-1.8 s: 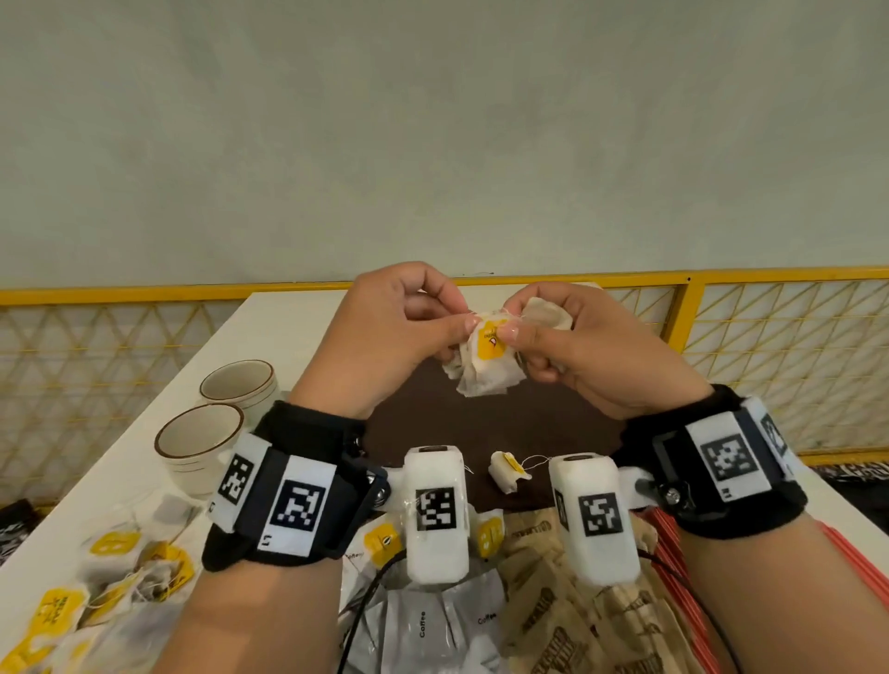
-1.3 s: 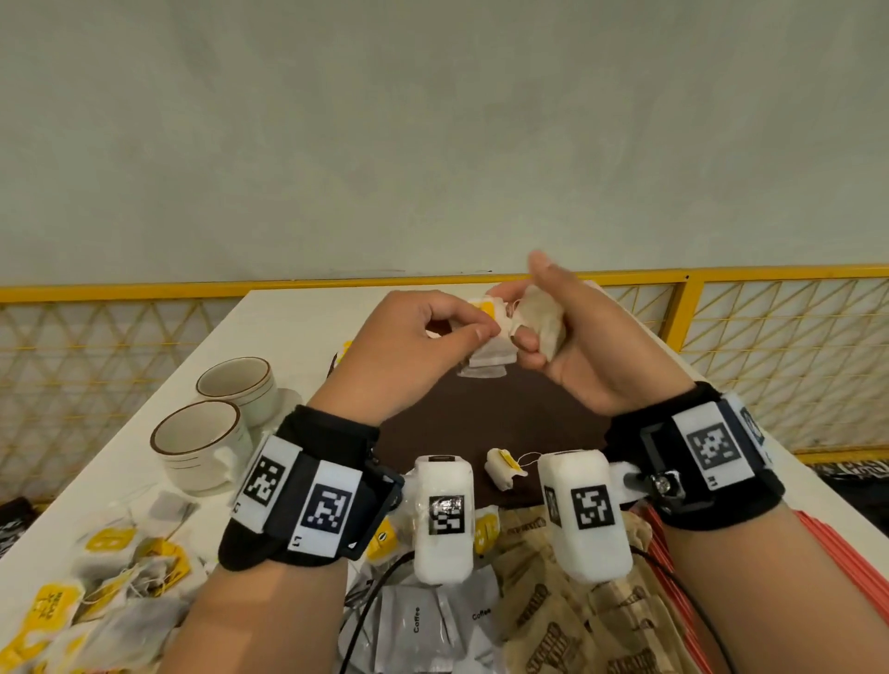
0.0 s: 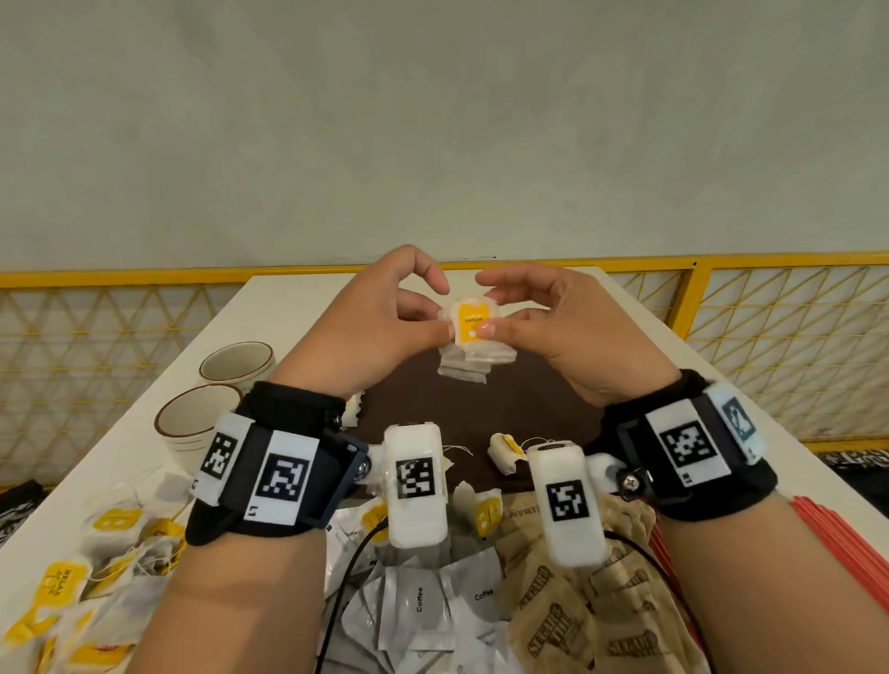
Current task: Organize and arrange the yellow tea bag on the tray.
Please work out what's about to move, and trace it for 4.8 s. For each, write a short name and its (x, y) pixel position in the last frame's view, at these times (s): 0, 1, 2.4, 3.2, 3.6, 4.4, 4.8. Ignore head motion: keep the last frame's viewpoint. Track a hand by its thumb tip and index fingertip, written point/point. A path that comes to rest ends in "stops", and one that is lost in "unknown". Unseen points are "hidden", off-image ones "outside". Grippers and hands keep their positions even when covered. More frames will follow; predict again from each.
stack of yellow-tagged tea bags: (472, 338) (347, 323) (365, 339) (356, 342) (361, 345) (336, 383) (338, 394)
yellow-tagged tea bag: (483, 511) (472, 405) (497, 444) (423, 462) (433, 462) (347, 431) (304, 458)
left hand: (455, 326)/(449, 293) (333, 300)/(362, 299) (351, 313)/(380, 316) (343, 315)/(375, 320) (349, 317)/(377, 323) (338, 377)/(334, 363) (327, 407)/(338, 400)
right hand: (473, 329)/(475, 278) (496, 399)/(489, 391) (507, 441)/(502, 424) (444, 467)/(423, 449) (445, 466)/(438, 448) (374, 412)/(372, 399) (335, 438)/(326, 425)

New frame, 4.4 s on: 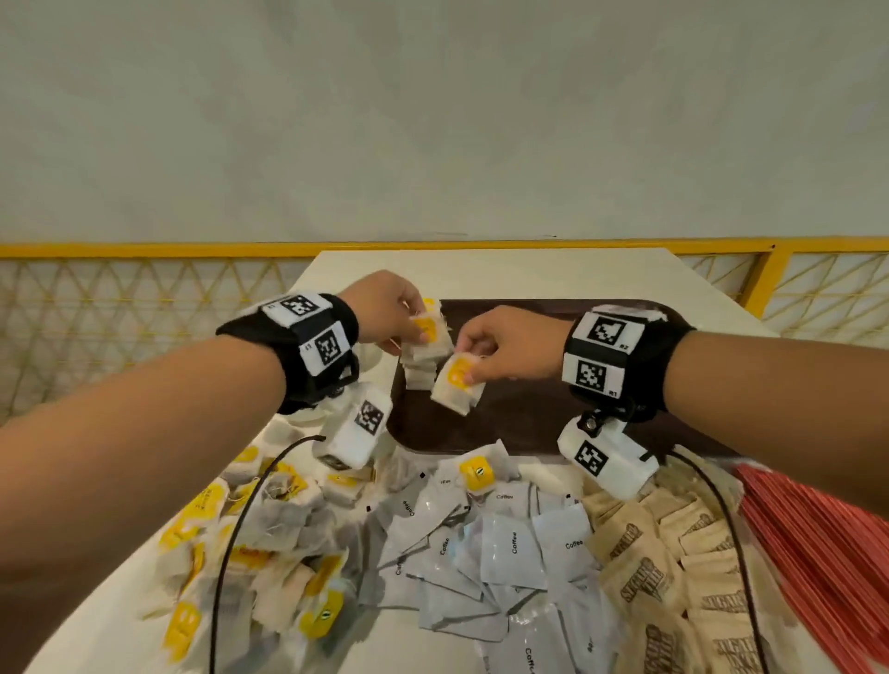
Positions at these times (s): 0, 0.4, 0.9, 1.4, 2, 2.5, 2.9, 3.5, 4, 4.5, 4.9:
stack of yellow-tagged tea bags: (426, 345) (426, 356) (426, 369) (424, 366) (426, 368) (425, 375) (426, 373) (422, 378) (424, 379) (421, 378) (428, 381)
yellow-tagged tea bag: (458, 382) (413, 403) (407, 404) (417, 408) stops
left hand: (426, 340)/(423, 327) (412, 369)/(425, 362) (421, 410)/(406, 398) (414, 381)/(414, 362) (417, 389)/(409, 372) (394, 381)/(406, 375) (410, 397)/(408, 379) (409, 406)/(404, 392) (405, 409)/(403, 400) (396, 380)/(406, 392) (421, 394)/(418, 378)
right hand: (461, 374)/(458, 362) (422, 397)/(412, 385) (472, 379)/(467, 367) (450, 387)/(439, 363) (439, 371)/(444, 366) (446, 380)/(437, 370) (445, 389)/(439, 370) (432, 381)/(433, 376) (449, 394)/(441, 382) (452, 407)/(437, 396) (450, 405)/(438, 395)

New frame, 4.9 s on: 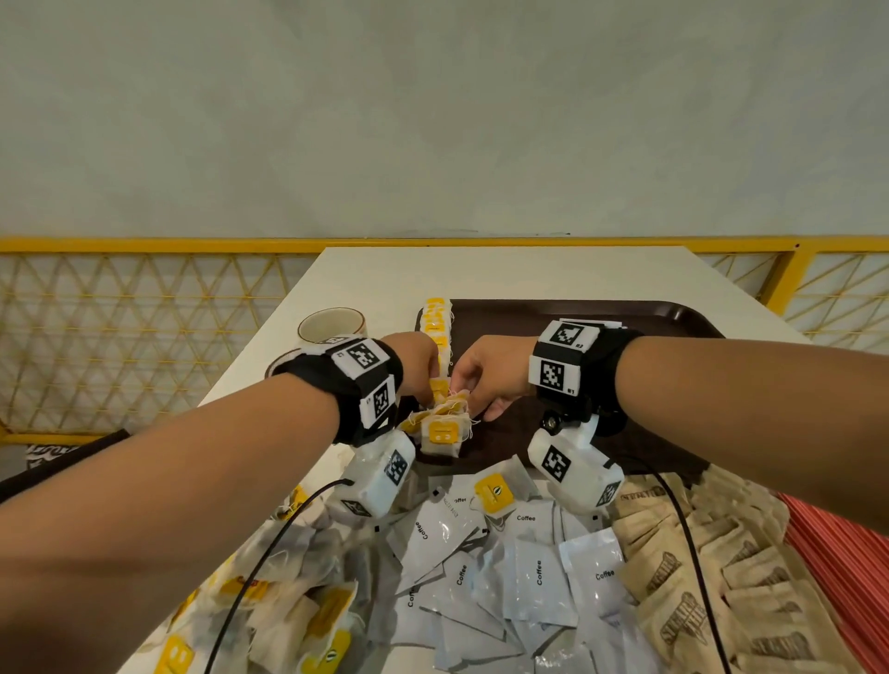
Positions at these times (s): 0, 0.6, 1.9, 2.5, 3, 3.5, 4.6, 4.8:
left hand: (433, 401)/(428, 383) (422, 359)/(430, 355) (416, 378)/(421, 367) (416, 406)/(431, 389) (423, 404)/(423, 371) (409, 374)/(406, 367) (416, 396)/(409, 386) (423, 396)/(420, 359)
right hand: (464, 414)/(452, 403) (447, 383)/(443, 378) (468, 414)/(462, 411) (456, 383)/(456, 381) (453, 391)/(453, 381) (458, 396)/(451, 388) (447, 389)/(450, 387) (448, 400)/(449, 390)

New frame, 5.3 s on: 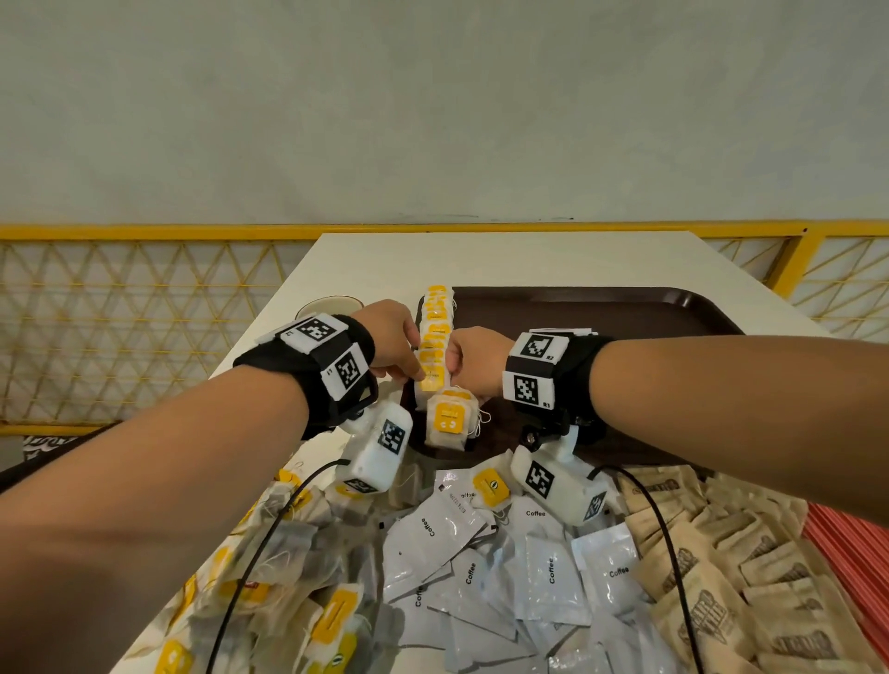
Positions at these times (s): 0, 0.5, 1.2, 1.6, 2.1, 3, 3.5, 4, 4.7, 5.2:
yellow-tagged tea bag: (450, 418) (451, 415) (439, 413) (440, 416) (439, 412) (441, 422) (437, 410) stops
left hand: (424, 377)/(420, 348) (425, 385)/(429, 375) (442, 372)/(434, 380) (424, 376)/(420, 377) (411, 391)/(409, 385) (421, 396)/(419, 363) (414, 401)/(422, 391) (423, 380)/(421, 378) (416, 379)/(407, 378) (430, 368)/(424, 373)
right hand: (449, 385)/(448, 371) (486, 419)/(465, 397) (450, 406)/(448, 389) (451, 424)/(447, 397) (446, 425)/(447, 393) (452, 434)/(451, 413) (452, 429)/(452, 397) (453, 426)/(449, 379) (462, 439)/(450, 431) (467, 427)/(432, 442)

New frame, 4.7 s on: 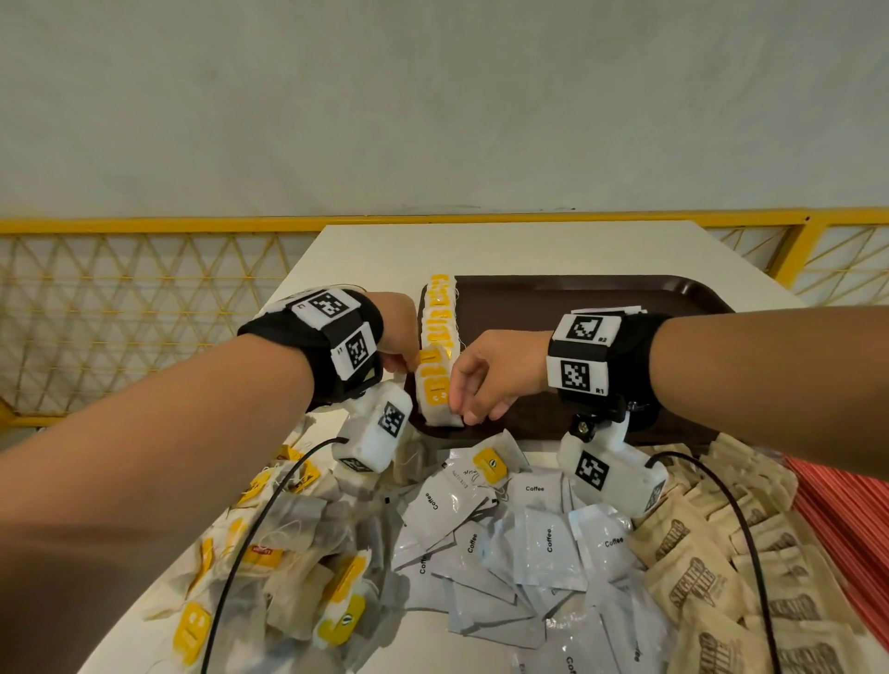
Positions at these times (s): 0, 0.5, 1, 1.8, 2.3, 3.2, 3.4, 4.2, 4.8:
yellow-tagged tea bag: (492, 463) (492, 463) (492, 463) (484, 417) (439, 405) stops
left hand: (419, 363)/(410, 363) (432, 353)/(427, 358) (425, 362)/(428, 358) (416, 387)/(415, 370) (418, 394)/(419, 390) (407, 379)/(416, 379) (410, 363)/(404, 363) (426, 356)/(420, 341) (430, 348)/(422, 337)
right hand: (464, 420)/(453, 412) (469, 409)/(435, 423) (471, 401)/(431, 420) (487, 413)/(483, 404) (440, 423)/(438, 411) (440, 412)/(439, 390) (457, 394)/(467, 365) (478, 391)/(457, 392) (460, 368)/(451, 356)

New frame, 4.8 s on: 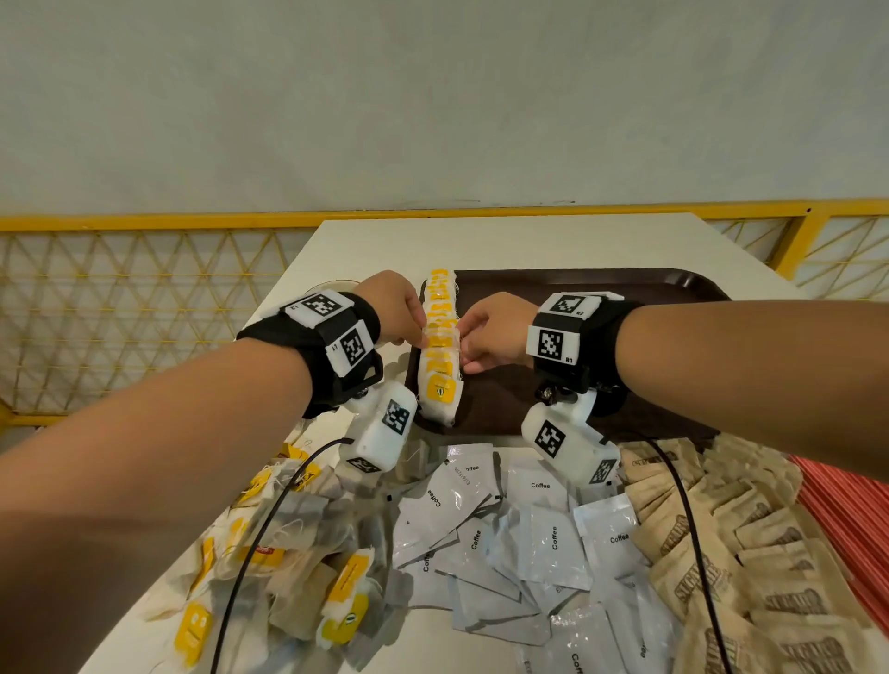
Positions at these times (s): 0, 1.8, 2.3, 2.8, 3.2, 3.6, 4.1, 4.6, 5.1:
left hand: (431, 343)/(423, 333) (415, 307)/(421, 303) (423, 327)/(434, 333) (412, 342)/(432, 340) (422, 352)/(423, 357) (438, 353)/(417, 359) (429, 371)/(420, 372) (409, 347)/(408, 352) (410, 333)/(417, 334)

